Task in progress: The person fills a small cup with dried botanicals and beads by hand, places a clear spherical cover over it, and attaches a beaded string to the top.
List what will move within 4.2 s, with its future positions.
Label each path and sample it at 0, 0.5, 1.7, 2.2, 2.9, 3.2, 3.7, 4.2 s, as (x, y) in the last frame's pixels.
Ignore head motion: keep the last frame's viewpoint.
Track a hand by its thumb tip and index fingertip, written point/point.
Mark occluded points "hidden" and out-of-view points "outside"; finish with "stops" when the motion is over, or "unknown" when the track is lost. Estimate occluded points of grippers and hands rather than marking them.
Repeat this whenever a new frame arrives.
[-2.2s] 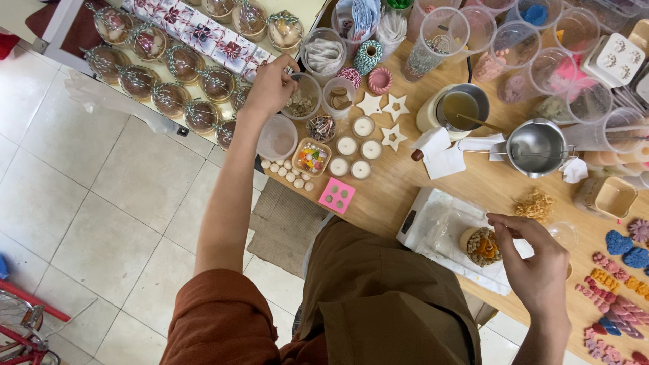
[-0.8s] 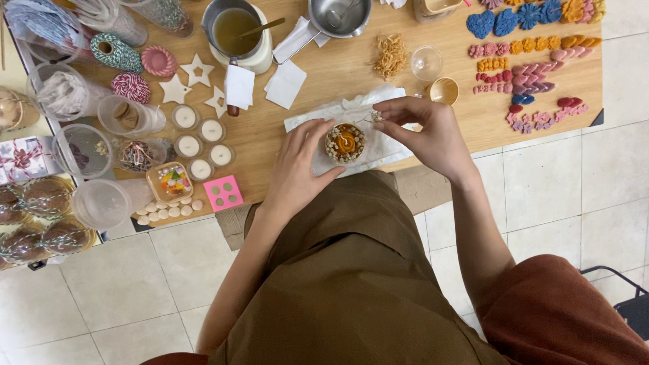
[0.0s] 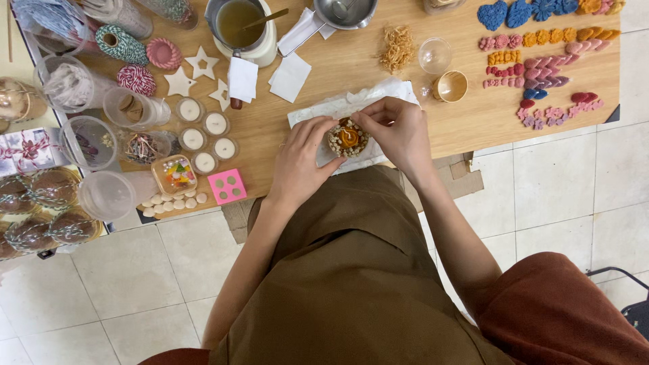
small dried flower sprig: hidden hidden hidden hidden hidden (168, 114) (334, 148) (346, 144)
left hand: (343, 160)/(334, 121) (344, 160)/(327, 115) (341, 174)/(314, 119) (194, 149)/(181, 140) (124, 111)/(123, 104) (169, 118)/(168, 108) (326, 144)/(320, 123) (344, 140)/(335, 123)
right hand: (358, 117)/(364, 117) (365, 118)/(364, 99) (374, 115)/(372, 103) (386, 93)/(386, 81) (370, 86)/(370, 75) (358, 111)/(353, 99) (351, 152)/(347, 141) (351, 151)/(353, 144)

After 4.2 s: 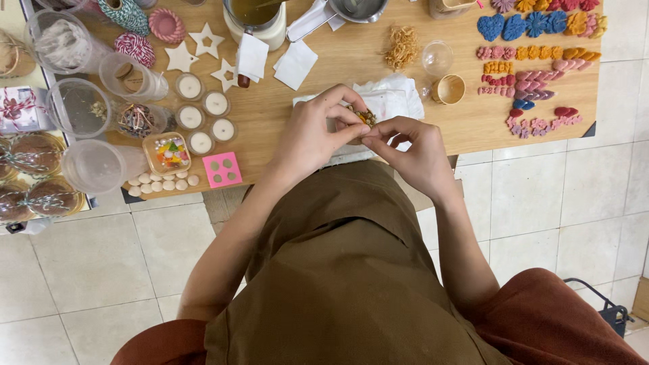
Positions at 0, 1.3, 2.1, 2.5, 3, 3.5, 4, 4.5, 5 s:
clear plastic dome cover: (436, 57) (436, 57) (436, 57) (436, 57) (429, 59) (457, 49) (435, 87) (384, 128) (316, 93)
clear plastic dome cover: hidden hidden hidden hidden hidden (456, 53) (434, 90) (389, 127) (493, 89)
left hand: (367, 128)/(359, 110) (339, 149)/(332, 118) (341, 150)/(336, 118) (341, 151)/(329, 109) (354, 157)/(337, 103) (351, 151)/(335, 104) (363, 146)/(341, 109) (374, 142)/(375, 141) (293, 108)/(306, 113)
right hand: (370, 141)/(371, 134) (364, 135)/(369, 133) (360, 130)/(363, 123) (466, 74)/(469, 67) (420, 86)/(429, 40) (468, 43)/(465, 35) (452, 104)/(437, 66) (370, 161)/(382, 95) (466, 103)/(502, 60)

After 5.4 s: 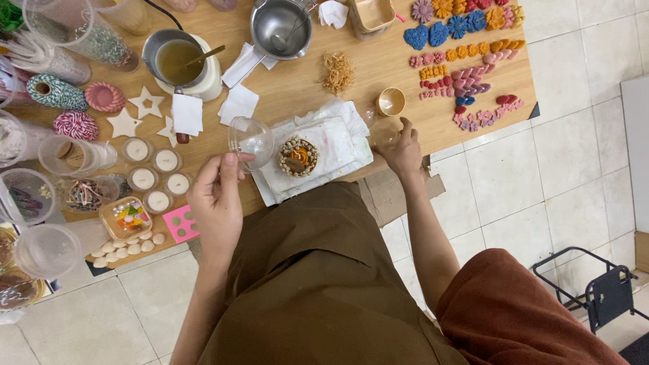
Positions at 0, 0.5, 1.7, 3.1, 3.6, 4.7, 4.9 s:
clear plastic dome cover: (250, 142) (339, 148) (303, 163) (324, 149) (309, 151) (305, 155) (305, 154)
left hand: (232, 156)/(250, 158) (326, 158)/(333, 160) (268, 173)/(276, 144) (300, 184)/(283, 146) (300, 182)/(283, 147) (295, 183)/(272, 147) (297, 183)/(278, 149)
right hand: (374, 148)/(404, 117) (347, 192)/(354, 121) (294, 190)/(286, 145) (325, 171)/(322, 131) (308, 175)/(299, 134) (307, 184)/(291, 148) (308, 183)/(292, 147)

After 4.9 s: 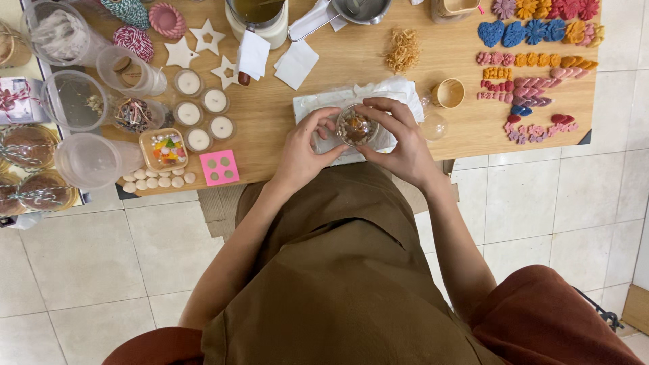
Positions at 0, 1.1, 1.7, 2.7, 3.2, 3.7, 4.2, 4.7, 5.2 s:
clear plastic dome cover: (357, 124) (356, 124) (355, 126) (354, 161) stops
left hand: (348, 149)/(338, 110) (337, 134)/(336, 123) (335, 123)/(335, 118) (335, 164)/(318, 130) (195, 42)/(160, 12) outside outside outside outside
right hand: (361, 151)/(358, 109) (359, 150)/(354, 106) (359, 150)/(351, 105) (405, 132)/(404, 121) (319, 114)/(313, 101) (312, 100)/(306, 85) (312, 95)/(305, 81) (207, 26)/outside outside

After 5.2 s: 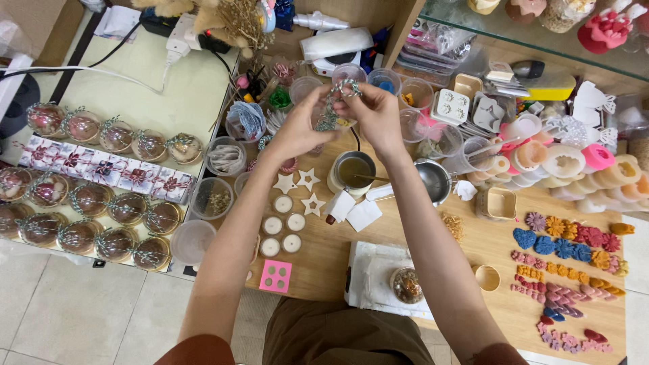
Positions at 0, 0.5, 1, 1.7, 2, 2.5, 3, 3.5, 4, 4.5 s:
length of green-and-white twine: hidden hidden hidden hidden (348, 108) (397, 78) (498, 83) (430, 186) (429, 236) (429, 240)
bundle of green-and-white twine: (336, 103) (328, 107) (327, 104) (325, 116) (328, 118) (322, 137) stops
left hand: (341, 131)/(334, 87) (327, 98)/(329, 97) (328, 95)/(331, 93) (329, 103)/(328, 104) (335, 101)/(333, 105) (305, 87)/(306, 92) (351, 133)/(351, 98) (409, 199)/(424, 203) (380, 234)/(389, 227) (264, 216)/(271, 211)
right hand: (345, 92)/(338, 87) (347, 102)/(346, 99) (343, 106)/(343, 100) (367, 104)/(379, 82) (345, 119)/(353, 101) (441, 66)/(441, 67) (512, 79)/(510, 85) (461, 184)/(458, 178) (479, 228)/(475, 232) (576, 267)/(574, 259)

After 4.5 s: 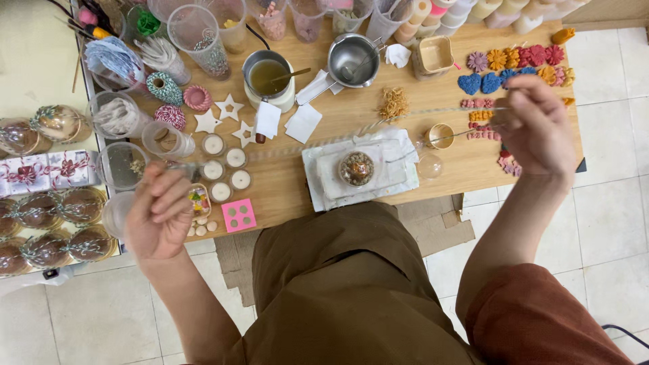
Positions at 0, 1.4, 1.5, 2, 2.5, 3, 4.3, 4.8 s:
length of green-and-white twine: (350, 135) (367, 112) (366, 112) (394, 97) (377, 86) (374, 173) (331, 200) (353, 176)
left hand: (150, 181)/(154, 171) (190, 192)/(195, 209) (180, 192)/(187, 209) (278, 155)/(294, 158) (356, 170)/(367, 180) (266, 207)/(268, 222) (278, 211)/(273, 192) (328, 170)/(327, 160)
right hand: (518, 101)/(515, 94) (539, 49)/(547, 45) (549, 45)/(556, 55) (480, 66)/(477, 55) (429, 54)/(427, 47) (475, 101)/(464, 90) (354, 201)/(354, 200) (375, 176)/(376, 176)

